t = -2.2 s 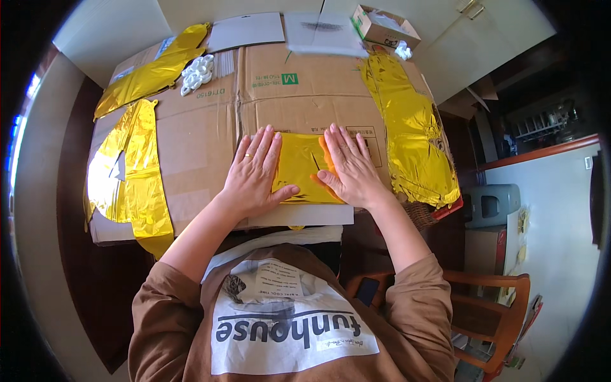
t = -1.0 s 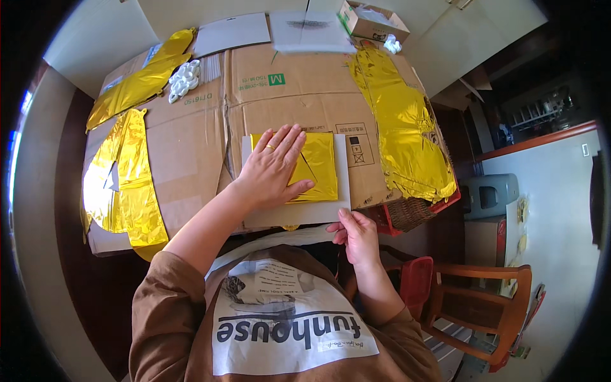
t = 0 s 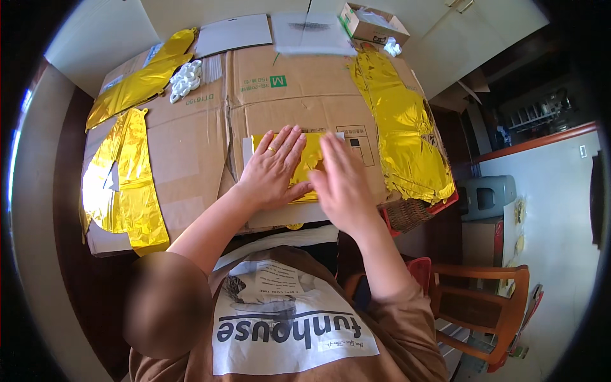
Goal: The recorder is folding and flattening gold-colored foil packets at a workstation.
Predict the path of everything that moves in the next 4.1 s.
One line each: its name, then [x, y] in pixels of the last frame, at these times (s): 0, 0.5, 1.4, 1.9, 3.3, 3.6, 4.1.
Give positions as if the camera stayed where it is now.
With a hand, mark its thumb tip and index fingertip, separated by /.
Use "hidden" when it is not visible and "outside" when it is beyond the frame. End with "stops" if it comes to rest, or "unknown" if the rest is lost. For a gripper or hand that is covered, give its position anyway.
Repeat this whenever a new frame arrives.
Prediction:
white cardboard backing card: [297, 181] [297, 181] [297, 181] [297, 181] [346, 189] [432, 146] [312, 125]
left hand: [310, 183]/[301, 134] [305, 181]/[298, 130] [318, 182]/[289, 130] [302, 182]/[276, 133] [309, 179]/[287, 133] [307, 178]/[286, 133] unknown
right hand: [310, 171]/[328, 137] [298, 169]/[318, 132] [296, 170]/[316, 130] [297, 169]/[318, 130] [386, 210]/[379, 213] [460, 190]/[458, 185] [357, 143]/[360, 150]

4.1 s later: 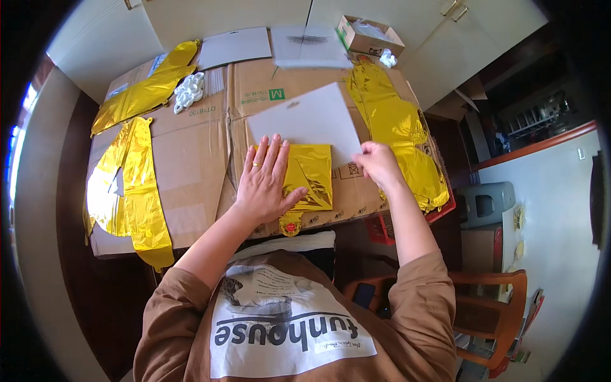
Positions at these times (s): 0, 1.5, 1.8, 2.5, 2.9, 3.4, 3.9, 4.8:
white cardboard backing card: [307, 137] [291, 185] stops
right hand: [351, 153]/[354, 159] [311, 179]/[321, 142] [310, 179]/[321, 142] [311, 177]/[320, 141] [312, 178]/[321, 142] [314, 176]/[322, 140] [334, 195]/[333, 173] [324, 157]/[326, 148]

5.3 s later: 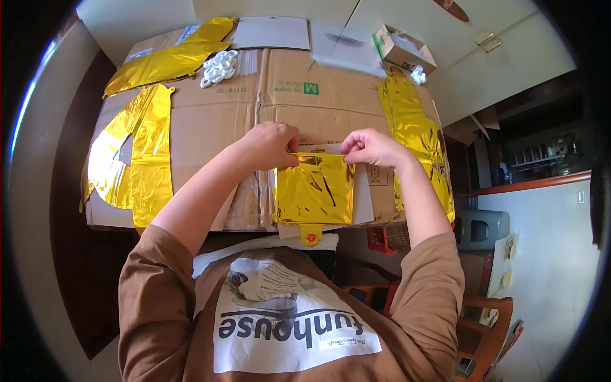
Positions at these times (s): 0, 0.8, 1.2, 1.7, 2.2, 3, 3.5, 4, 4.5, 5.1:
folded gold foil balloon: [314, 188] [325, 189] [325, 189] [324, 188] [322, 188] [322, 179] [325, 177] [333, 170] [331, 161] [332, 160]
left hand: [293, 163]/[287, 150] [298, 165]/[295, 155] [290, 163]/[289, 148] [283, 170]/[291, 162] [287, 206]/[307, 191] [298, 206]/[311, 182] [292, 187]/[305, 173] [299, 173]/[306, 163] [302, 165]/[305, 153] [298, 168]/[306, 157]
right hand: [345, 160]/[345, 155] [352, 159]/[348, 151] [353, 159]/[351, 151] [354, 153]/[353, 137] [350, 167]/[343, 145] [358, 189]/[354, 179] [337, 232]/[335, 214] [353, 188]/[354, 183] [323, 187]/[327, 174] [325, 192]/[332, 169]

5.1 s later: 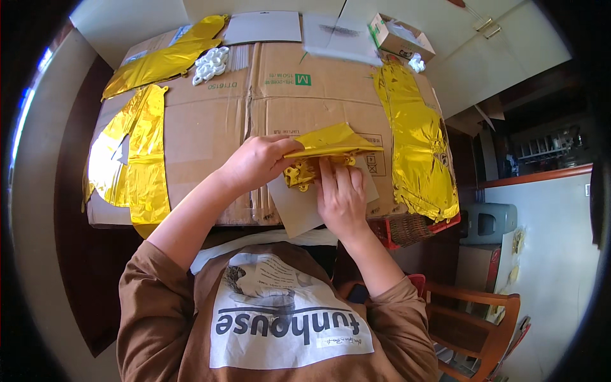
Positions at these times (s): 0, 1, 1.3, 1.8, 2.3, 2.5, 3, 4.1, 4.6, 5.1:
folded gold foil balloon: [324, 150] [313, 174] [297, 170] [325, 168] [323, 163] [322, 159] [324, 157] [317, 172] [314, 180] [317, 183]
small white ribbon coil: hidden hidden [208, 77] [243, 56] [339, 204] hidden hidden hidden hidden hidden
left hand: [290, 160]/[298, 148] [305, 189]/[307, 175] [304, 195]/[312, 176] [301, 188]/[304, 174] [295, 177]/[302, 166] [291, 174]/[302, 161] [296, 172]/[301, 160] [282, 177]/[284, 147] [284, 172]/[280, 147] [282, 193]/[274, 150]
right hand: [320, 184]/[325, 160] [213, 74]/[216, 71] [207, 80]/[212, 75] [247, 54]/[244, 56] [348, 211]/[348, 205] [337, 191]/[334, 184] [335, 194]/[332, 177] [326, 160]/[328, 131] [322, 164]/[323, 133] [337, 158]/[330, 138]

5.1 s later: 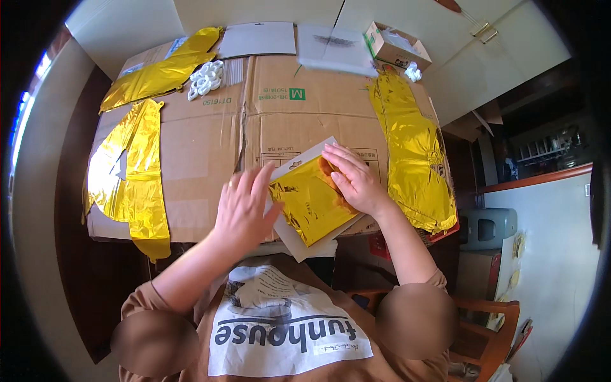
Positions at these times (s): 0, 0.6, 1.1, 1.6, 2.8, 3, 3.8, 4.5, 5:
folded gold foil balloon: [313, 199] [299, 188] [309, 193] stops
white cardboard backing card: [315, 201] [300, 187] [310, 194] stops
left hand: [279, 210]/[270, 167] [253, 197]/[269, 152] [259, 190]/[259, 149] [275, 203]/[263, 152] [298, 219]/[301, 171] [301, 219]/[298, 167] [304, 227]/[295, 168] [321, 224]/[311, 166] [319, 223]/[310, 164]
right hand: [333, 173]/[326, 153] [321, 176]/[325, 158] [353, 167]/[350, 152] [296, 191]/[293, 159] [350, 162]/[348, 153] [340, 155]/[341, 152] [337, 155]/[343, 154] [340, 152]/[341, 152] [343, 158]/[339, 155]

